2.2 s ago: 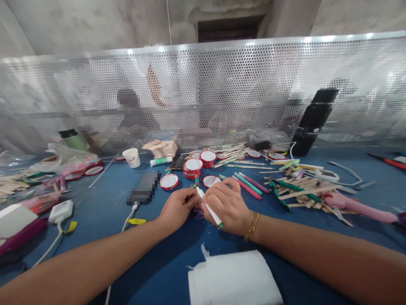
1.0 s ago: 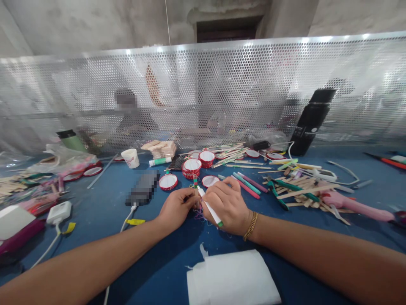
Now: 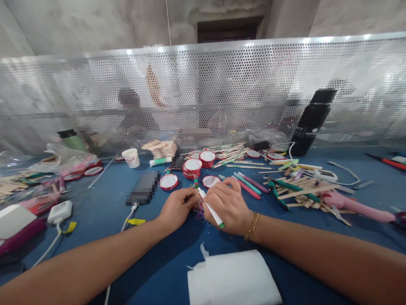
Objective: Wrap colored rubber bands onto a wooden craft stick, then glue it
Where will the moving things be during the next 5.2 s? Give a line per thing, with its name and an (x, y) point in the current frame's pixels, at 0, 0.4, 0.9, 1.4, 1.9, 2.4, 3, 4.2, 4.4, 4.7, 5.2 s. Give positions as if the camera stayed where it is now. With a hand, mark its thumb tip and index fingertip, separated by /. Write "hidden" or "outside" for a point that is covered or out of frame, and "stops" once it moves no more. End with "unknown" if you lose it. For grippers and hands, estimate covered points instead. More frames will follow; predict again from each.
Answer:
white marker with green end: (212, 208) (210, 209) (210, 211) (211, 209) (211, 210) (211, 210) (210, 207) (211, 204) (214, 192) (214, 187) (212, 186)
right hand: (207, 202)/(211, 207) (205, 202)/(209, 207) (205, 203)/(208, 208) (207, 202)/(211, 207) (205, 203)/(209, 207) (206, 202)/(209, 207) (206, 201)/(208, 205) (206, 199)/(206, 200) (207, 192)/(202, 190) (203, 198)/(203, 183) (201, 199)/(201, 182)

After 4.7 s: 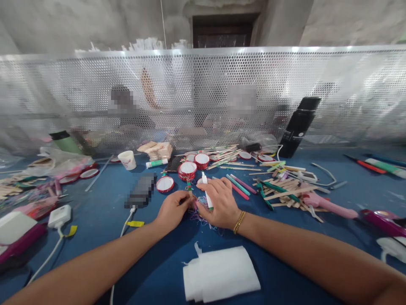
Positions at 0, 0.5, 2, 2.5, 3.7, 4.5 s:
white marker with green end: (207, 191) (203, 191) (239, 170) (234, 183) (226, 185) (230, 189)
left hand: (195, 197)/(192, 206) (194, 198)/(191, 207) (193, 193)/(192, 194) (194, 194)/(194, 196) stops
right hand: (198, 202)/(198, 188) (196, 202)/(196, 186) (236, 171)/(232, 163) (234, 181)/(236, 182) (225, 179)/(226, 177) (217, 175)/(216, 169)

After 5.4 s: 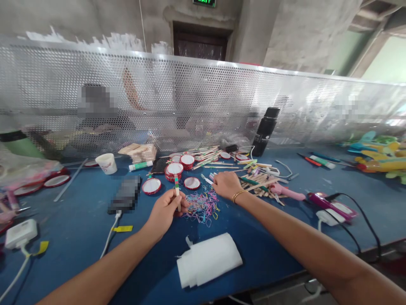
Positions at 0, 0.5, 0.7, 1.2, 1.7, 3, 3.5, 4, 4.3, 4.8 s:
wooden craft stick with colored bands: (178, 192) (180, 194) (180, 195) (181, 196) (184, 199) (183, 194) stops
left hand: (184, 195)/(184, 197) (185, 197)/(186, 200) (187, 199)/(187, 202) (187, 198)/(187, 201) (192, 204)/(191, 204) (191, 197)/(189, 200) stops
right hand: (214, 185)/(215, 178) (203, 176)/(204, 170) (203, 178)/(203, 172) (207, 179)/(207, 173) (210, 176)/(205, 176) (258, 171)/(257, 172) (261, 177)/(263, 172) (250, 177)/(251, 174) unknown

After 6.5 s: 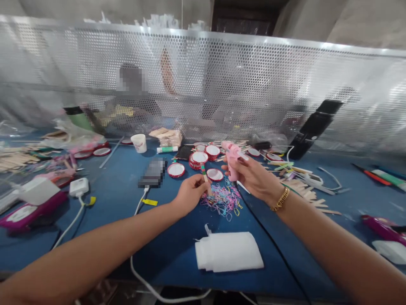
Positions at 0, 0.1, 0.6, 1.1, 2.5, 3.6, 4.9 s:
wooden craft stick with colored bands: (206, 178) (209, 177) (207, 173) (211, 173) (201, 175) (199, 173) (192, 166)
pink hot glue gun: (233, 158) (232, 159) (242, 163) (237, 170) (227, 180) (225, 180) (223, 184)
left hand: (212, 183)/(209, 188) (214, 182)/(210, 189) (215, 176)/(211, 181) (213, 169)/(212, 171) (197, 158)/(196, 160) (195, 156)/(193, 158) (187, 151)/(188, 151)
right hand: (230, 159)/(228, 160) (230, 160)/(228, 161) (225, 170)/(228, 172) (217, 181)/(221, 182) (224, 185)/(220, 201) (222, 187)/(222, 204) (218, 192)/(226, 211)

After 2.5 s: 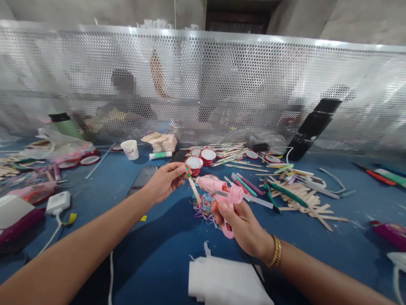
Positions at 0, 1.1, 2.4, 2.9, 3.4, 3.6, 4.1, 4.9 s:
wooden craft stick with colored bands: (193, 186) (192, 184) (185, 175) (181, 172) (183, 175) (183, 175) (185, 178) (190, 185)
left hand: (189, 167)/(188, 169) (187, 165)/(185, 167) (178, 159)/(179, 159) (174, 156)/(176, 157) (176, 157)/(176, 158) (176, 158)/(176, 159) (179, 160)/(179, 162) (186, 165)/(185, 166)
right hand: (218, 201)/(215, 217) (216, 203)/(218, 221) (212, 209)/(222, 229) (211, 210)/(222, 230) (210, 209)/(223, 230) (210, 211)/(223, 230) (212, 209)/(222, 228) (213, 208)/(225, 229)

